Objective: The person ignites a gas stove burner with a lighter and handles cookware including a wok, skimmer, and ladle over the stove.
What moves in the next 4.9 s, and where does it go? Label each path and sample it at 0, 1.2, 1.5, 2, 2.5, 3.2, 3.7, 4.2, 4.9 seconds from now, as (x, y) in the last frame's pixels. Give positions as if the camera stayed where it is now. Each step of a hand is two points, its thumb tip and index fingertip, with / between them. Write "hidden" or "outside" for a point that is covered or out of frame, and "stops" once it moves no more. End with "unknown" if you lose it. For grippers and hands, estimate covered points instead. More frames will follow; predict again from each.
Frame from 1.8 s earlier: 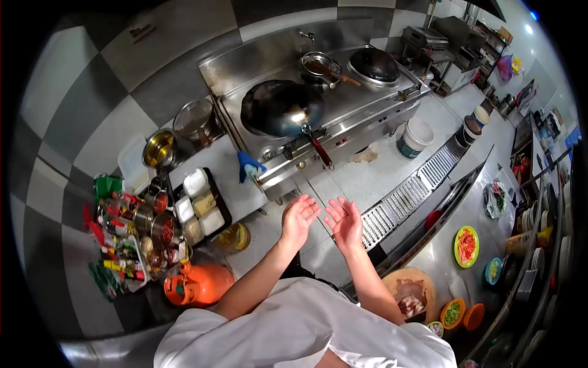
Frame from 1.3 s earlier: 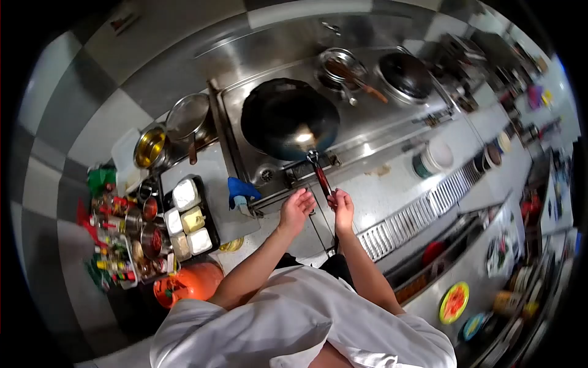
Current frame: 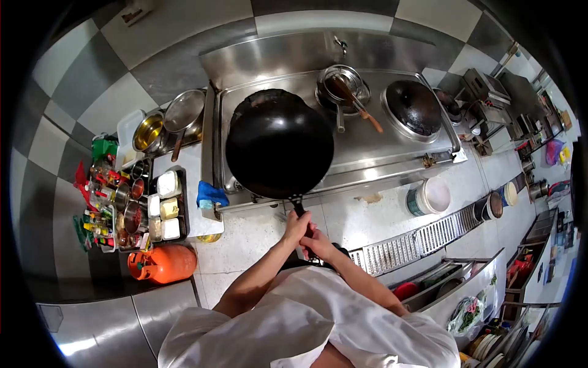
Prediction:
large perforated steel skimmer: (342, 86) (342, 86) (342, 86) (342, 86) (342, 86) (341, 91) (352, 86) (368, 120) (359, 109)
steel ladle with wooden handle: (357, 103) (357, 103) (357, 103) (357, 103) (366, 96) (378, 102) (397, 105) (418, 141) (436, 143)
bamboo wok brush: (348, 94) (348, 94) (348, 94) (348, 94) (352, 90) (364, 94) (379, 92) (403, 130) (422, 132)
small steel strainer bowl: (342, 83) (342, 83) (342, 83) (342, 83) (342, 83) (356, 84) (372, 78) (402, 116) (425, 135)
left hand: (309, 213)/(308, 218) (371, 138)/(365, 136) (371, 115)/(369, 116) (360, 109)/(359, 113) (364, 105)/(368, 111) (359, 124)/(360, 128) (381, 128)/(380, 129) (405, 171)/(402, 172) (400, 170)/(399, 172)
right hand: (301, 240)/(303, 240) (392, 141)/(381, 144) (402, 115)/(391, 119) (373, 109)/(371, 111) (366, 101)/(366, 109) (376, 110)/(375, 115) (396, 115)/(393, 119) (419, 153)/(415, 157) (437, 163)/(433, 165)

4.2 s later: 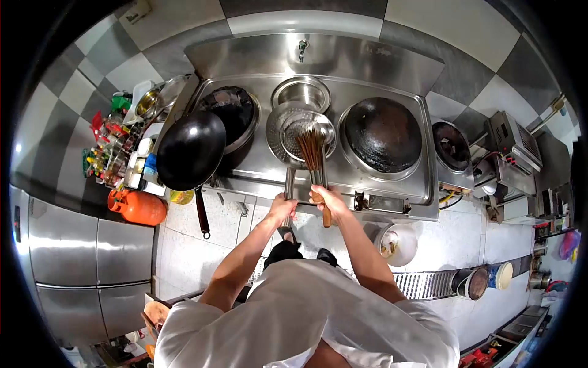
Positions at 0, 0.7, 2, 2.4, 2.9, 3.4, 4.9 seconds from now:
large perforated steel skimmer: (296, 133) (277, 121) (326, 151) stops
steel ladle with wooden handle: (323, 172) (339, 181) (331, 173) (326, 183) (326, 184) (321, 183) (321, 183)
bamboo wok brush: (313, 154) (328, 161) (286, 158) (316, 151) (319, 157) (317, 158) (313, 155)
small steel strainer bowl: (308, 136) (321, 165) hidden hidden hidden hidden hidden
left hand: (296, 201)/(294, 201) (275, 197)/(273, 198) (287, 182)/(289, 190) (310, 178)/(306, 184) (312, 188)/(303, 186) (307, 190)/(300, 190) (321, 171)/(319, 163)
right hand: (314, 186)/(314, 190) (324, 207)/(325, 207) (323, 193)/(323, 197) (320, 198)/(315, 199) (321, 200)/(326, 203) (329, 196)/(333, 198) (372, 190)/(370, 187)

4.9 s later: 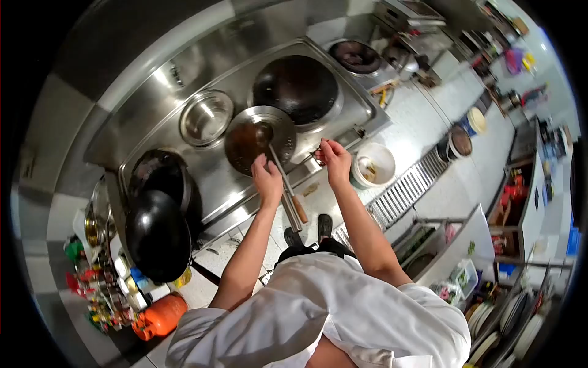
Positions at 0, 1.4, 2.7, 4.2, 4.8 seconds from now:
left hand: (272, 162)/(264, 156) (415, 145)/(413, 141) (182, 261)/(181, 259) (134, 290)/(134, 288) (131, 270)/(130, 265)
right hand: (325, 143)/(321, 141) (425, 155)/(424, 156) (193, 252)/(197, 250) (142, 283)/(140, 280) (138, 266)/(137, 263)

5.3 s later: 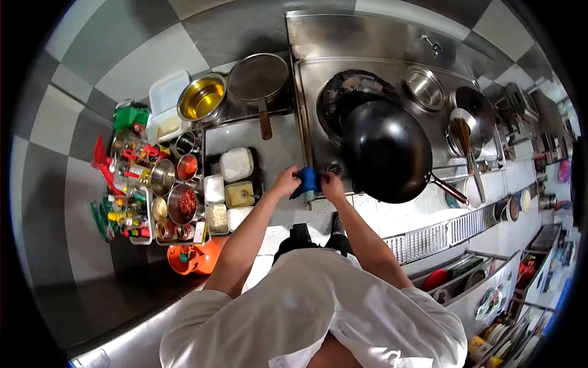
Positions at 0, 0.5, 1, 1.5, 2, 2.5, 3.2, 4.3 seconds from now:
blue cloth: (306, 181) (305, 184) (408, 197) (459, 203) (467, 185) (441, 181) (425, 174) (432, 175)
left hand: (298, 177)/(297, 173) (321, 178)/(323, 170) (414, 190)/(417, 179) (460, 184)/(459, 176) (460, 172)/(456, 167) (435, 182)/(429, 178) (418, 174)/(414, 169) (440, 185)/(438, 172)
right hand: (323, 178)/(323, 173) (328, 176)/(328, 159) (431, 215)/(427, 213) (477, 223)/(477, 219) (493, 192)/(491, 191) (469, 174)/(467, 175) (451, 173)/(451, 171) (460, 181)/(459, 172)

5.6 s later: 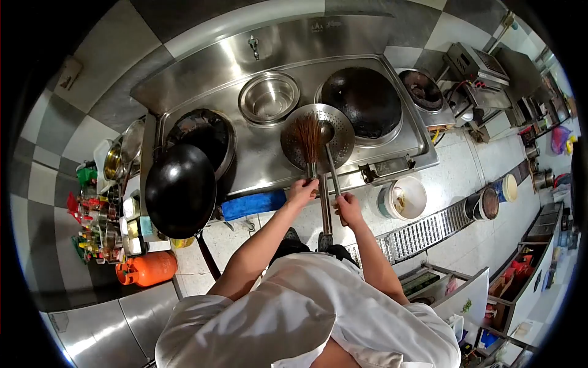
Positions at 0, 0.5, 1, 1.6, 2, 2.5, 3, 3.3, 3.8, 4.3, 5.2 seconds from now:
steel ladle with wooden handle: (333, 170) (269, 161) (271, 176) (265, 137) (271, 136) (247, 88) (273, 85) (280, 72) (300, 145) (274, 168) (255, 180)
bamboo wok brush: (309, 145) (237, 152) (244, 175) (237, 172) stops
left hand: (316, 180)/(315, 185) (248, 192)/(249, 193) (253, 208)/(246, 211) (261, 171)/(266, 172) (272, 165)/(277, 168) (238, 129)/(240, 127) (234, 140)/(237, 139) (239, 141)/(242, 140) (245, 176)/(246, 177) (246, 179)/(249, 180) (233, 194)/(241, 188)
right hand: (339, 195)/(337, 199) (276, 197)/(279, 193) (277, 205)/(280, 201) (272, 172)/(270, 182) (276, 171)/(275, 177) (259, 116)/(258, 124) (280, 108)/(278, 116) (283, 92)/(281, 100) (304, 179)/(308, 189) (277, 202)/(279, 205) (287, 173)/(279, 172)

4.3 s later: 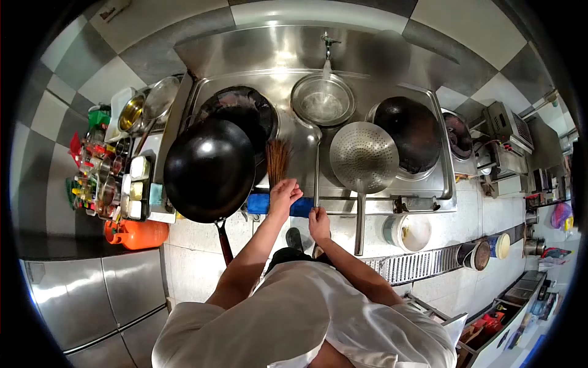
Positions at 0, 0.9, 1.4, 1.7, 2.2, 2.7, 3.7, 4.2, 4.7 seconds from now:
black wok with red handle: (210, 171) (210, 171) (210, 171) (210, 171) (210, 171) (210, 171) (210, 171) (213, 169) (243, 160)
steel ladle with wooden handle: (317, 175) (304, 180) stops
left hand: (293, 181)/(294, 182) (280, 194)/(288, 190) (240, 231)/(248, 224) (204, 242)/(210, 236) (178, 275)/(181, 268) (211, 339)/(210, 333) (201, 286)/(204, 279) (231, 231)/(241, 235) (267, 241)/(270, 246)
right hand: (311, 210)/(311, 213) (347, 192)/(334, 186) (319, 207)/(303, 206) (263, 209)/(256, 212) (198, 229)/(197, 236) (191, 285)/(196, 291) (232, 236)/(236, 235) (239, 238)/(237, 242) (267, 253)/(260, 251)

